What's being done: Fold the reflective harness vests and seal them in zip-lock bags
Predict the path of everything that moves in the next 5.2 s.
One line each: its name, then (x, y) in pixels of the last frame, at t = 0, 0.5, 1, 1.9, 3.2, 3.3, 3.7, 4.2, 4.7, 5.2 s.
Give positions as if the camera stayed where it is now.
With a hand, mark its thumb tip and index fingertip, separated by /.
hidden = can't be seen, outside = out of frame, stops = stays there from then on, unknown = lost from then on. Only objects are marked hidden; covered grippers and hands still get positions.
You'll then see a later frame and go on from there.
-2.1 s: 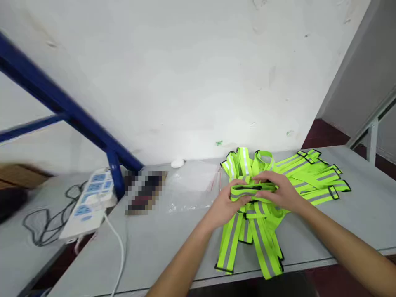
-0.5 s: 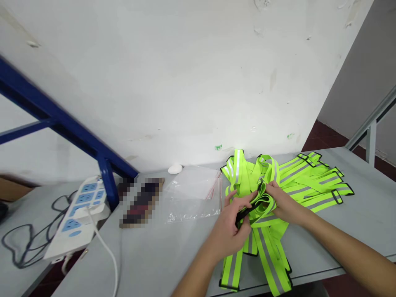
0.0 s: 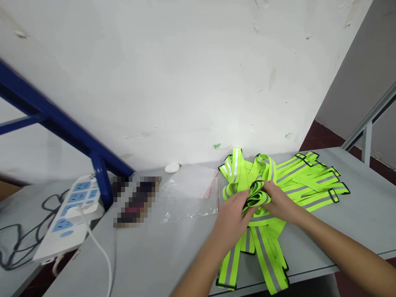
neon green reflective harness vest: (256, 196) (251, 192) (259, 212) (248, 212) (261, 181) (263, 182) (263, 182) (267, 203) (294, 171) (296, 164)
left hand: (255, 206)/(255, 196) (253, 187)/(253, 185) (272, 224)/(251, 228) (259, 199)/(261, 197) (250, 172)/(245, 172) (258, 176)/(251, 175) (252, 176)/(255, 187) (271, 225)/(274, 186) (259, 194)/(262, 154) unknown
right hand: (258, 202)/(254, 194) (257, 199)/(254, 199) (266, 200)/(259, 200) (263, 208)/(246, 195) (278, 179)/(272, 172) (277, 178)/(273, 171) (277, 173)/(272, 166) (287, 203)/(273, 197) (315, 173)/(308, 167) (313, 172)/(301, 163)

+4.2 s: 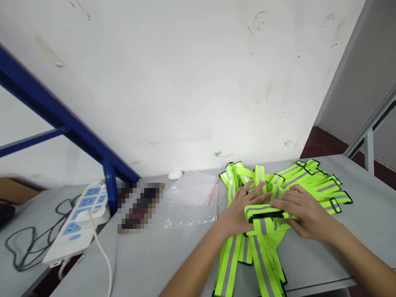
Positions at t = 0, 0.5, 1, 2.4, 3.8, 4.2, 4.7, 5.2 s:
neon green reflective harness vest: (265, 211) (291, 178) (291, 171) (262, 215) (266, 201) (268, 201) (265, 202) (263, 196)
left hand: (269, 234)/(273, 193) (256, 201)/(260, 161) unknown
right hand: (284, 211)/(270, 205) (311, 181)/(305, 174) (306, 180)/(296, 171) (276, 219)/(270, 213) (282, 212)/(266, 202) (269, 210)/(267, 197) (265, 218)/(264, 193) (284, 197)/(266, 187)

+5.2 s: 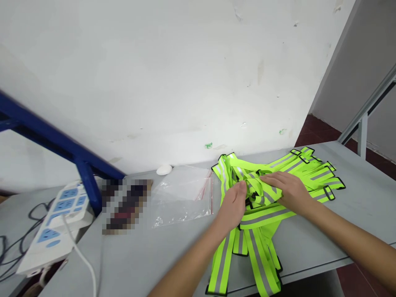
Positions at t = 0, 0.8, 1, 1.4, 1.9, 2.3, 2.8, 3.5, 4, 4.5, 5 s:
neon green reflective harness vest: (257, 189) (249, 187) (248, 189) (243, 189) (252, 195) (247, 181) (258, 202) (254, 198) (244, 196) (242, 194) (242, 193)
right hand: (279, 189)/(260, 179) (265, 192)/(247, 191) (262, 195)/(248, 196) (259, 195)/(245, 193) (258, 204)/(259, 191) (255, 190)/(258, 166) (256, 185)/(252, 177) (277, 192)/(257, 190) (251, 199)/(240, 185) (260, 186)/(240, 182) (252, 195)/(236, 181)

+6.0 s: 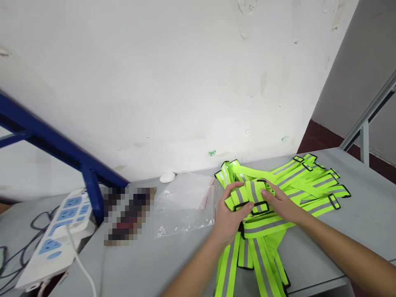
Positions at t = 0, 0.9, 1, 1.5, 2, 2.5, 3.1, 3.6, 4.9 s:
neon green reflective harness vest: (252, 196) (252, 193) (252, 191) (256, 201) (251, 208) (247, 207) (252, 205) (250, 199) (249, 203)
clear zip-lock bag: (184, 212) (184, 212) (184, 212) (186, 213) (228, 184) (225, 179) (223, 183) (226, 181) (221, 169)
left hand: (255, 202)/(242, 185) (253, 201)/(248, 179) (246, 206)/(238, 175) (214, 209)/(213, 215) (241, 204)/(249, 203) (230, 189)/(234, 188) (241, 199)/(247, 197) (232, 195)/(230, 189) (229, 195)/(237, 195)
right hand: (259, 191)/(251, 181) (248, 204)/(252, 188) (249, 202)/(254, 186) (265, 200)/(252, 196) (265, 212)/(253, 216) (255, 213)/(250, 214) (258, 202)/(248, 202) (263, 197)/(250, 197) (260, 203)/(248, 206)

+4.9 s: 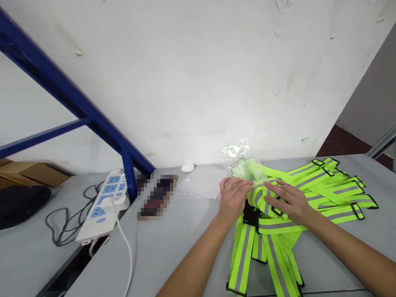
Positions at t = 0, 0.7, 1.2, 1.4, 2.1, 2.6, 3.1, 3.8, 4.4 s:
neon green reflective harness vest: (266, 199) (272, 196) (269, 196) (269, 195) (273, 191) (266, 190) (263, 190) (260, 189) (256, 183)
clear zip-lock bag: (240, 163) (246, 167) (244, 168) (245, 169) (246, 173) (243, 177) (238, 184) (243, 180) (245, 177)
left hand: (246, 188)/(255, 189) (253, 193)/(261, 183) (255, 193)/(265, 192) (244, 191)/(246, 191) (252, 191)/(258, 196) (259, 193)/(258, 204) (259, 196)/(257, 207) (254, 187)/(255, 200) (254, 184)/(253, 200)
right hand: (277, 200)/(265, 201) (282, 196)/(271, 193) (280, 191)/(265, 192) (279, 193)/(268, 189) (279, 196)/(273, 185) (283, 191)/(265, 184) (269, 195)/(258, 184) (280, 197)/(259, 185) (276, 191)/(257, 184)

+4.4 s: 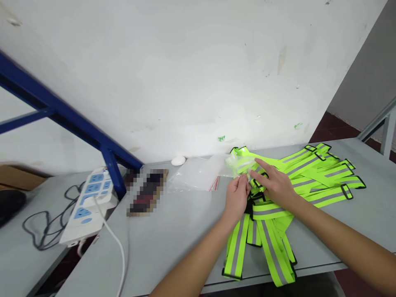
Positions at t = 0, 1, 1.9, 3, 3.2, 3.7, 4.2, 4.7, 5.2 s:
neon green reflective harness vest: (249, 172) (253, 168) (246, 164) (248, 165) (248, 166) (247, 164) (255, 175) (260, 179) (262, 176)
clear zip-lock bag: (236, 166) (248, 163) (246, 166) (249, 168) (248, 169) (247, 167) (255, 178) (261, 180) (263, 177)
left hand: (246, 173)/(245, 189) (255, 175)/(251, 170) (236, 180)/(235, 175) (238, 184)/(239, 181) (232, 191)/(240, 178) (238, 184)/(245, 185) (247, 193)/(255, 194) (247, 187)/(240, 178) (248, 180)/(239, 163)
right hand: (269, 178)/(250, 173) (269, 179)/(255, 167) (257, 186)/(256, 176) (263, 187)/(264, 190) (267, 193)/(260, 189) (261, 188)/(260, 188) (260, 197)/(257, 199) (282, 185)/(280, 187) (285, 181)/(282, 182)

